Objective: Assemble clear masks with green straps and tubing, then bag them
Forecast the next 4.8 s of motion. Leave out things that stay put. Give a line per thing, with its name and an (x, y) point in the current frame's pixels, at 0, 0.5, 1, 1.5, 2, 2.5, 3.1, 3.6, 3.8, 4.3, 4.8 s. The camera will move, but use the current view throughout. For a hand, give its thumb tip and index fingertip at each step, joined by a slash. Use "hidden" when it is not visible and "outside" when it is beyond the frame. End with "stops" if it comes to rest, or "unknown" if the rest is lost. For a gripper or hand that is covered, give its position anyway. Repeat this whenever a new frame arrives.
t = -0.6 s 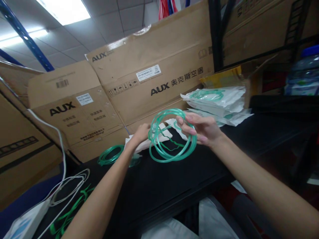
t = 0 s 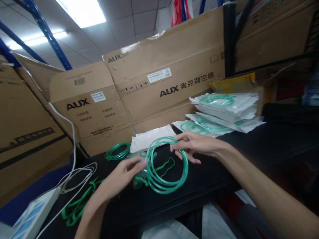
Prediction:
coiled green tubing: (167, 165) (173, 183) (172, 187) (174, 191) (174, 195) (174, 195) (173, 192) (173, 189) (179, 191) (183, 190) (183, 191)
clear oxygen mask: (140, 178) (145, 176) (144, 180) (141, 184) (142, 186) (141, 187) (126, 176) (137, 179) (140, 180) hidden hidden
green elastic strap: (162, 168) (155, 182) (149, 188) (146, 192) (144, 194) (143, 195) (145, 177) (145, 175) (145, 177) hidden hidden
left hand: (148, 161)/(150, 167) (147, 164)/(149, 171) (146, 169)/(150, 175) (149, 171)/(150, 179) (149, 174)/(150, 184) (148, 177)/(151, 181) (135, 177)/(132, 175) (141, 168)/(141, 165) (142, 168)/(143, 165) (168, 178)/(165, 165) (159, 168)/(156, 174)
right hand: (170, 148)/(174, 152) (161, 160)/(157, 152) (153, 166)/(151, 168) (151, 171)/(151, 172) (151, 176)/(152, 180) (151, 173)/(153, 180) (155, 171)/(155, 178) (154, 169)/(150, 168) (160, 167)/(154, 167) (167, 165)/(162, 162) (176, 167)/(172, 168)

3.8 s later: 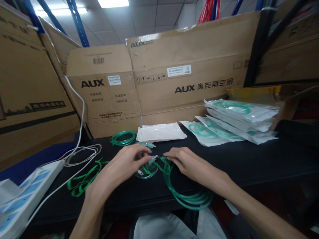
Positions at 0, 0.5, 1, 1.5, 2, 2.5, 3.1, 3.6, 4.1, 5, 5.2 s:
coiled green tubing: (186, 184) (191, 185) (191, 186) (189, 184) (179, 171) (156, 146) (123, 131) (125, 135) stops
clear oxygen mask: (147, 168) hidden hidden hidden hidden (145, 167) (145, 167) (145, 167) (155, 160) (163, 143) (164, 139)
green elastic strap: (152, 166) hidden hidden hidden (159, 165) (159, 165) (159, 165) (159, 165) (156, 165) (169, 156) (163, 158)
left hand: (153, 156)/(152, 154) (177, 171)/(174, 158) (169, 159)/(164, 165) (170, 168)/(166, 166) (167, 154)/(167, 142) (142, 137)/(141, 130) (115, 125)/(111, 128) (125, 131)/(121, 133) (157, 166)/(159, 156) (166, 154)/(162, 142) (164, 150)/(159, 142)
right hand: (169, 159)/(162, 158) (177, 158)/(170, 155) (185, 163)/(180, 162) (183, 159)/(178, 157) (175, 150)/(171, 149) (181, 132)/(176, 131) (180, 139)/(176, 144) (176, 143)/(175, 149) (160, 165)/(153, 155) (166, 144)/(175, 143) (168, 141)/(174, 135)

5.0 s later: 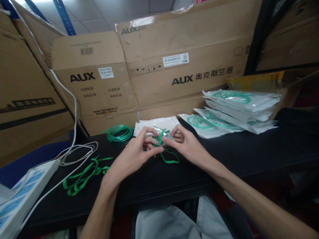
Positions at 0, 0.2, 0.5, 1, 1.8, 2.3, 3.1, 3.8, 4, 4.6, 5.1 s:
clear oxygen mask: (160, 137) (162, 133) (166, 136) (168, 142) (171, 137) (169, 140) (168, 142) (167, 143) (167, 144) (164, 147) (165, 146)
green elastic strap: (167, 150) (161, 153) (160, 140) (161, 146) (142, 153) (145, 160) (144, 163) (159, 151) (150, 155) (162, 154) (163, 151)
left hand: (163, 148)/(159, 136) (161, 144)/(156, 136) (161, 143)/(162, 144) (163, 149)/(164, 152) (141, 143)/(138, 148) (157, 145)/(157, 144) (155, 147)/(153, 151) (157, 150)/(154, 155) (162, 150)/(161, 149) (157, 153)/(157, 158) (159, 153)/(157, 161)
right hand: (162, 138)/(172, 136) (165, 135)/(172, 128) (164, 140)/(162, 120) (162, 155)/(159, 131) (167, 146)/(164, 127) (165, 148)/(160, 128) (165, 152)/(155, 130) (163, 151)/(157, 131) (161, 152)/(155, 132) (162, 154)/(152, 137) (163, 154)/(154, 138)

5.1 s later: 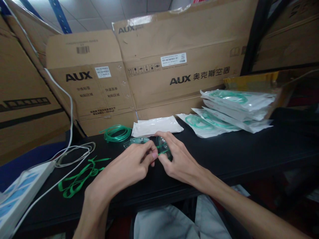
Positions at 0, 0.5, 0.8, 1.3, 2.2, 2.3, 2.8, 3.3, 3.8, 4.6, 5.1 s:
clear oxygen mask: (163, 146) (167, 145) (164, 146) (170, 139) (167, 143) (167, 143) (165, 145) (161, 145) (157, 141) (159, 146) (160, 148)
green elastic strap: (160, 151) (139, 165) (138, 168) (139, 179) (89, 172) (92, 165) stops
left hand: (157, 153)/(155, 161) (151, 140)/(151, 142) (155, 146)/(153, 152) (147, 154)/(141, 165) (93, 155)/(89, 159) (92, 153)/(90, 156) (107, 150)/(102, 140) (156, 139)/(156, 147) (153, 136)/(157, 137) (156, 143)/(158, 139) (158, 146)/(159, 140)
right hand: (162, 154)/(152, 138) (164, 152)/(157, 134) (158, 155)/(154, 135) (167, 143)/(163, 129) (163, 146)/(158, 133) (162, 146)/(157, 133) (159, 148)/(154, 133) (157, 157)/(151, 131) (157, 146)/(154, 135) stops

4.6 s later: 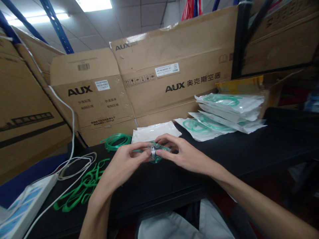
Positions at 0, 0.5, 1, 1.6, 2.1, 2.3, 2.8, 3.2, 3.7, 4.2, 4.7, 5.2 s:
clear oxygen mask: (157, 153) (158, 155) (159, 156) (161, 151) (162, 153) (163, 154) (164, 155) (163, 157) (164, 158) (165, 159) (167, 161) (166, 167)
metal nose clip: (153, 153) (155, 154) (156, 152) (158, 149) (157, 147) (158, 147) (159, 147) (159, 148) (157, 150) (160, 153) (158, 156) (155, 154)
left hand: (154, 151)/(156, 146) (156, 152)/(157, 147) (158, 151)/(158, 146) (153, 145)/(153, 143) (162, 153)/(161, 141) (161, 154)/(160, 142) (162, 154)/(161, 143) (161, 155)/(161, 143) (161, 158)/(160, 146) (163, 162)/(163, 144) (162, 163)/(162, 151) (159, 161)/(163, 149)
right hand: (156, 152)/(153, 145) (156, 154)/(153, 145) (157, 153)/(153, 144) (158, 149)/(151, 147) (159, 148)/(151, 148) (159, 148)/(151, 149) (161, 148)/(152, 150) (159, 150)/(149, 151) (158, 150)/(155, 157) (160, 150)/(163, 163) (164, 171)/(159, 161) (164, 181)/(165, 166)

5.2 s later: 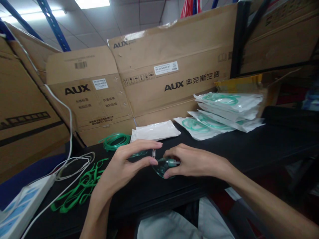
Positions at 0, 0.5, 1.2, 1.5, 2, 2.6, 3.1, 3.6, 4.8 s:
metal nose clip: (154, 153) (157, 154) (158, 152) (158, 156) (157, 157) (159, 161) (160, 158) (134, 154) (122, 178)
left hand: (158, 161)/(162, 148) (164, 170)/(160, 145) (160, 163)/(160, 141) (163, 171)/(164, 151) (162, 171)/(160, 158) (167, 179)/(163, 163) (167, 176)/(165, 153) (142, 166)/(143, 151) (121, 177)/(124, 180)
right hand: (164, 181)/(164, 166) (157, 160)/(153, 165) (155, 161)/(157, 166) (155, 166)/(153, 165) (154, 171)/(152, 167) (156, 177)/(151, 171) (159, 162)/(157, 161) (156, 149)/(156, 155) (167, 181)/(161, 161)

